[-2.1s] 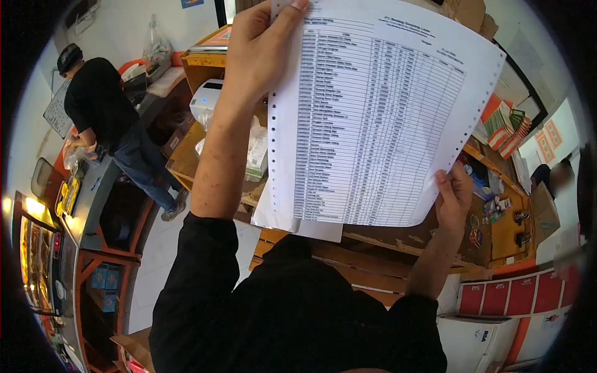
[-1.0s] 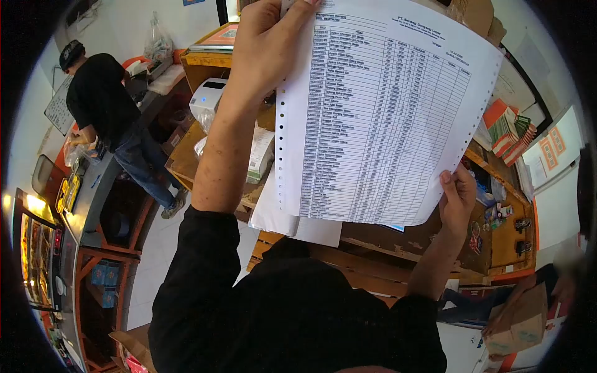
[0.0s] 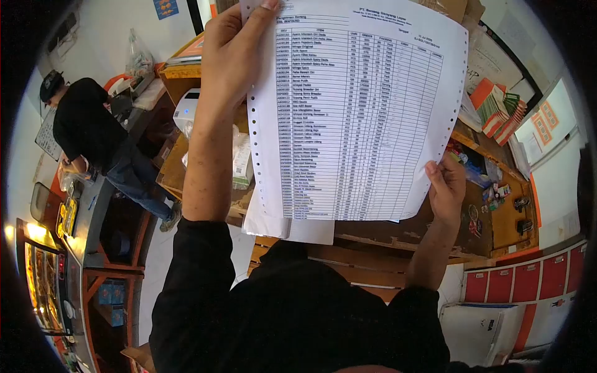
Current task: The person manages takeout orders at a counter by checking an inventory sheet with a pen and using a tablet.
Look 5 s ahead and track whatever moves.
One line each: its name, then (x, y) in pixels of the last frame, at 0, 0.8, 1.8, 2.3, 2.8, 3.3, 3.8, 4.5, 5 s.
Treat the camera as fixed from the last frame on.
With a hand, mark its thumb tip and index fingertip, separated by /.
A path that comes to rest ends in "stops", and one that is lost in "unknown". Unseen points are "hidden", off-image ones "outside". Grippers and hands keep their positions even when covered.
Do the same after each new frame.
printed inventory sheet with perforated edges: (353, 112) (349, 103) (343, 104) (347, 104) (346, 112) (348, 107) (347, 106) (348, 110) (344, 110)
left hand: (268, 8)/(275, 14) outside/(282, 13) outside/(261, 12) outside/(271, 9) outside/(278, 4) outside/(266, 3) outside/(261, 15) (242, 7)/(259, 23) (240, 11)/(258, 24)

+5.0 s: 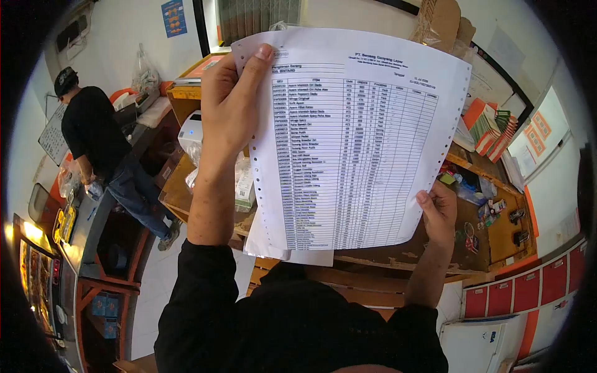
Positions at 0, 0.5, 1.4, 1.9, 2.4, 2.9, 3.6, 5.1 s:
printed inventory sheet with perforated edges: (349, 140) (347, 141) (348, 141) (342, 142) (330, 142) (308, 160) (253, 246) (73, 322)
left hand: (266, 49)/(278, 61) (268, 53)/(278, 59) (267, 48)/(278, 60) (258, 48)/(271, 61) (230, 58)/(248, 64) (213, 93)/(232, 93) (197, 231)/(197, 221) (71, 336)/(74, 337)
right hand: (420, 193)/(412, 181) (420, 192)/(411, 181) (420, 193)/(411, 182) (418, 196)/(410, 185) (412, 203)/(404, 190) (393, 206)/(387, 197) (313, 222)/(307, 210) (67, 299)/(70, 298)

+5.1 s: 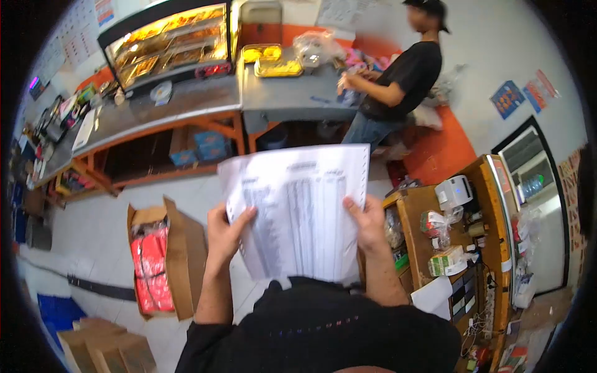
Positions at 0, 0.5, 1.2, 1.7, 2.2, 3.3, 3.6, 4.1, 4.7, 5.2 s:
printed inventory sheet with perforated edges: (298, 213) (327, 142) (312, 109) (282, 105) (255, 111) (323, 137) (361, 167) (417, 265) outside (459, 366)
left hand: (252, 209)/(250, 210) (284, 137)/(280, 133) (273, 109)/(258, 99) (241, 106)/(226, 96) (213, 118)/(195, 107) (277, 131)/(264, 120) (322, 147)/(314, 131) (402, 235)/(403, 216) (451, 353)/(457, 342) (466, 350)/(471, 338)
right hand: (346, 199)/(341, 196) (372, 124)/(362, 121) (354, 93)/(345, 91) (332, 87)/(322, 85) (309, 88)/(300, 86) (369, 123)/(360, 118) (413, 168)/(407, 161) (452, 288)/(449, 280) outside outside/(466, 372)

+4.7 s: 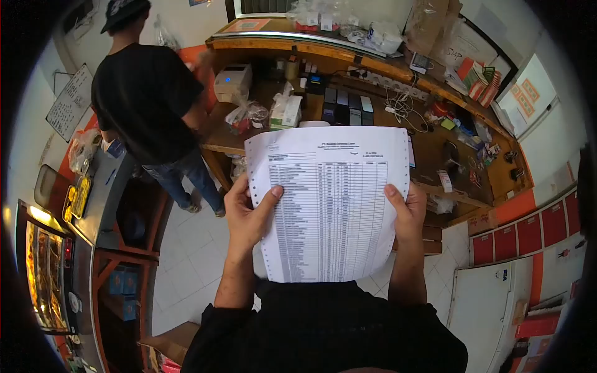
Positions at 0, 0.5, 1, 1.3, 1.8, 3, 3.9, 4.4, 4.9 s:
printed inventory sheet with perforated edges: (328, 205) (367, 166) (356, 126) (360, 126) (355, 149) (383, 163) (372, 158) (383, 156) (347, 161)
ledger notebook with white pages: (314, 124) (314, 124) (314, 124) (314, 124) (314, 124) (336, 133) (342, 138) (344, 145) (326, 139)
left hand: (279, 187)/(271, 170) (340, 146)/(328, 132) (337, 102)/(332, 99) (344, 109)/(339, 106) (340, 141)/(334, 139) (324, 154)/(317, 143) (342, 167)/(334, 156) (329, 166)/(324, 152) (324, 155)/(322, 151)
right hand: (387, 186)/(381, 180) (411, 151)/(406, 148) (386, 111)/(383, 115) (387, 111)/(384, 117) (374, 130)/(372, 136) (398, 148)/(396, 156) (391, 140)/(389, 148) (397, 142)/(390, 147) (364, 146)/(364, 151)

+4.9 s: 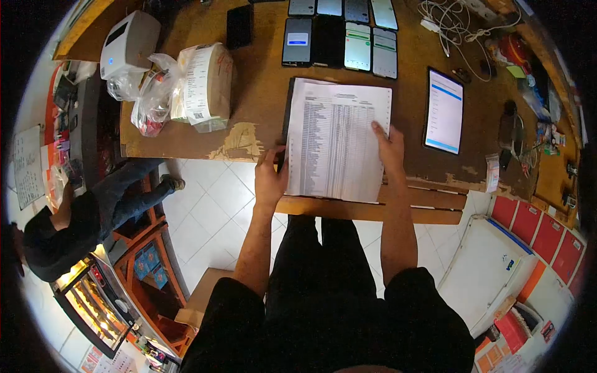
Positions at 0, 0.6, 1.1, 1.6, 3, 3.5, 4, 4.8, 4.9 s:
ledger notebook with white pages: (290, 117) (293, 82) (327, 87) (327, 87) (327, 87) (327, 87) (327, 87) (328, 82) hidden
left hand: (286, 159)/(283, 150) (286, 157)/(282, 145) (283, 160)/(276, 150) (296, 158)/(287, 141) (289, 123)/(286, 98) (290, 121)/(285, 100) (276, 186)/(273, 179) (286, 194)/(287, 186) (282, 199)/(285, 190)
right hand: (373, 124)/(372, 127) (366, 125)/(367, 127) (368, 129)/(382, 125) (369, 135)/(387, 125) (312, 33)/(311, 26) (320, 155)/(314, 139) (383, 184)/(386, 179) (359, 187)/(366, 173) (368, 188)/(376, 175)

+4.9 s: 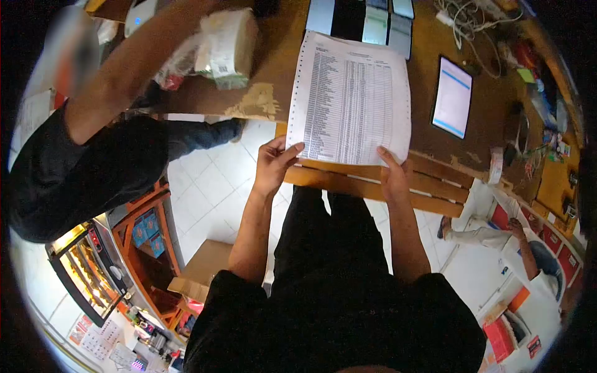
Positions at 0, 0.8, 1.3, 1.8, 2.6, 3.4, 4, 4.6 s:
left hand: (300, 146)/(303, 139) outside unknown

